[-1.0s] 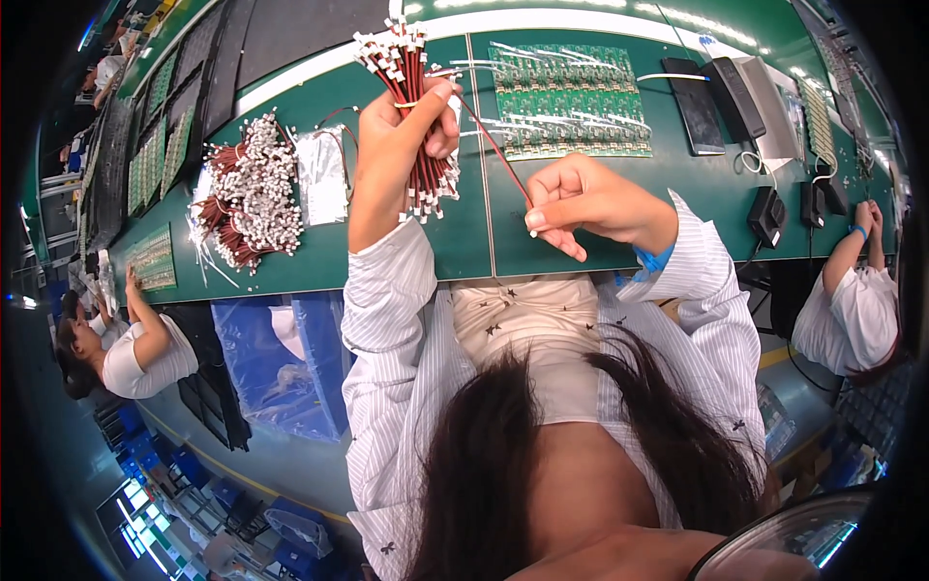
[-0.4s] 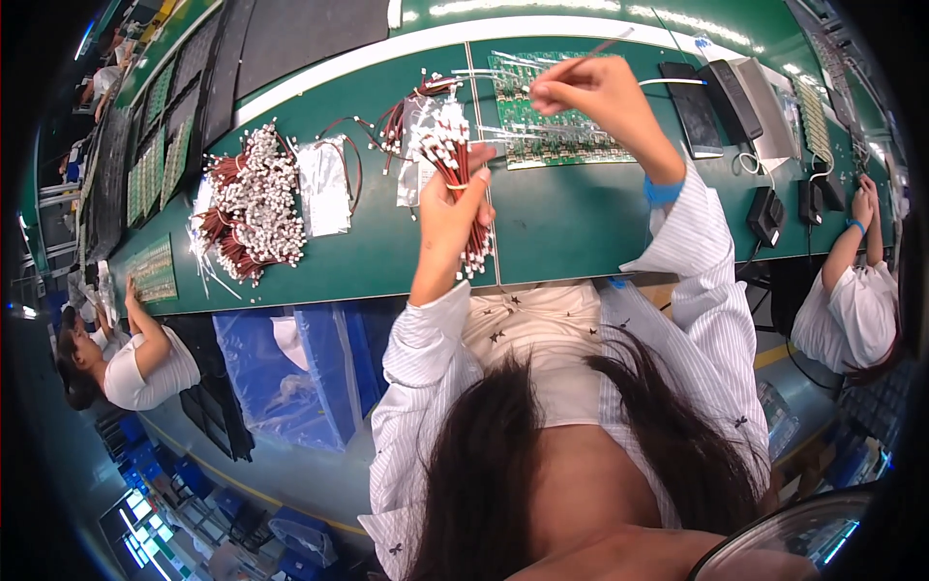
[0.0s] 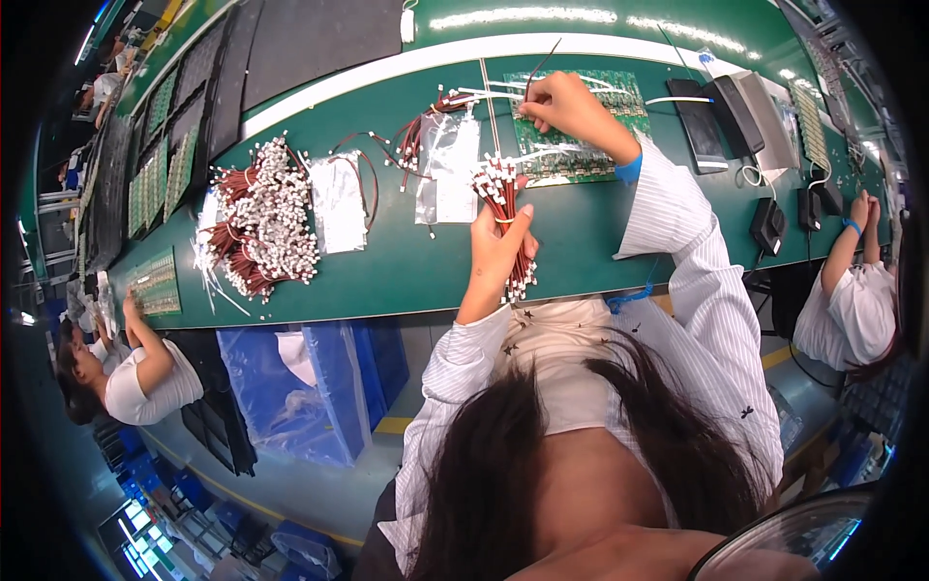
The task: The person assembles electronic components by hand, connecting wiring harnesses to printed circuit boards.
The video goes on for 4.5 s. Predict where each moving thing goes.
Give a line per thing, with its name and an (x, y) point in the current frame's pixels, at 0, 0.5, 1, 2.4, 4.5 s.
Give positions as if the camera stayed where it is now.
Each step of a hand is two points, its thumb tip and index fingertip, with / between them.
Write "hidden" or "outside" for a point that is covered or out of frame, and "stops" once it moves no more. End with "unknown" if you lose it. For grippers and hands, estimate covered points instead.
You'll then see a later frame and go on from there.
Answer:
banded bundle of red and black wires with white connectors: (505, 224) (500, 223) (497, 221) (479, 231) (485, 230)
single red and black wire with white connectors: (537, 68) (529, 70) (532, 96) (511, 80) (511, 80)
left hand: (529, 208)/(524, 183) (523, 206)/(517, 183) (518, 205)/(515, 186) (513, 220)/(505, 229) (518, 199)/(527, 195)
right hand: (521, 108)/(530, 113) (519, 110)/(527, 116) (515, 117)/(521, 113) (518, 147)/(500, 128) (552, 120)/(546, 119)

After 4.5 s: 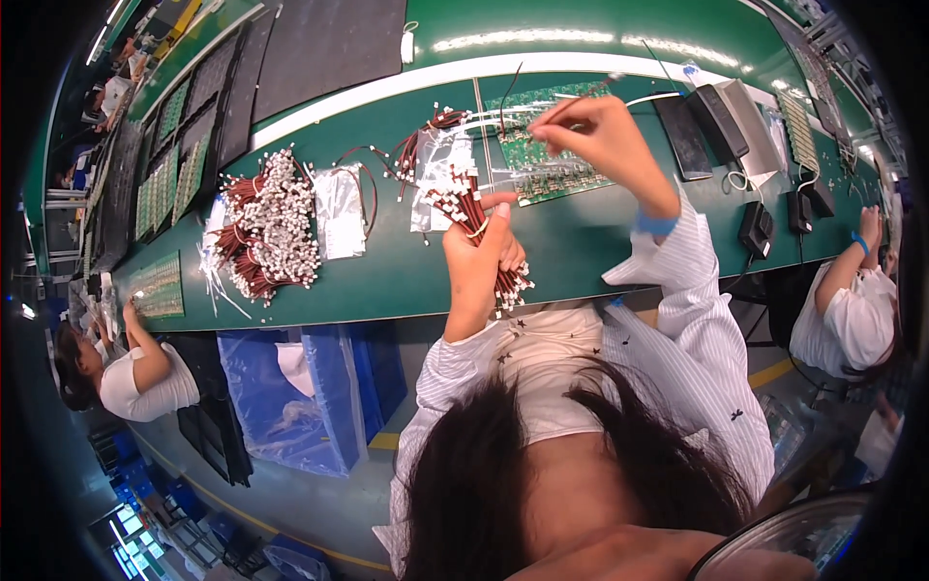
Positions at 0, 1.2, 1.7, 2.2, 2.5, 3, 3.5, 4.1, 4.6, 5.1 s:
banded bundle of red and black wires with white connectors: (478, 235) (654, 350) (543, 222) (472, 170) (484, 130) (507, 138) (607, 265) (590, 322) (560, 270) (525, 234)
single red and black wire with white connectors: (572, 102) (495, 118) (451, 125) (461, 89) hidden hidden hidden hidden (515, 101) (515, 101)
left hand: (509, 206)/(517, 202) (394, 436)/(734, 324) (438, 219)/(545, 179) (431, 130)/(469, 96) (486, 135)/(533, 94) (542, 152)/(528, 138) (605, 329)/(592, 324) (587, 366)/(581, 362) (591, 293)/(577, 298) (558, 247)/(551, 242)
right hand: (540, 132)/(535, 131) (516, 140)/(522, 138) (492, 153)/(501, 138) (500, 143)/(504, 127) (512, 123)/(517, 113) (677, 122)/(626, 95) (642, 218)/(611, 201) (614, 294)/(598, 278) (639, 304)/(646, 260) (568, 260)/(577, 237)

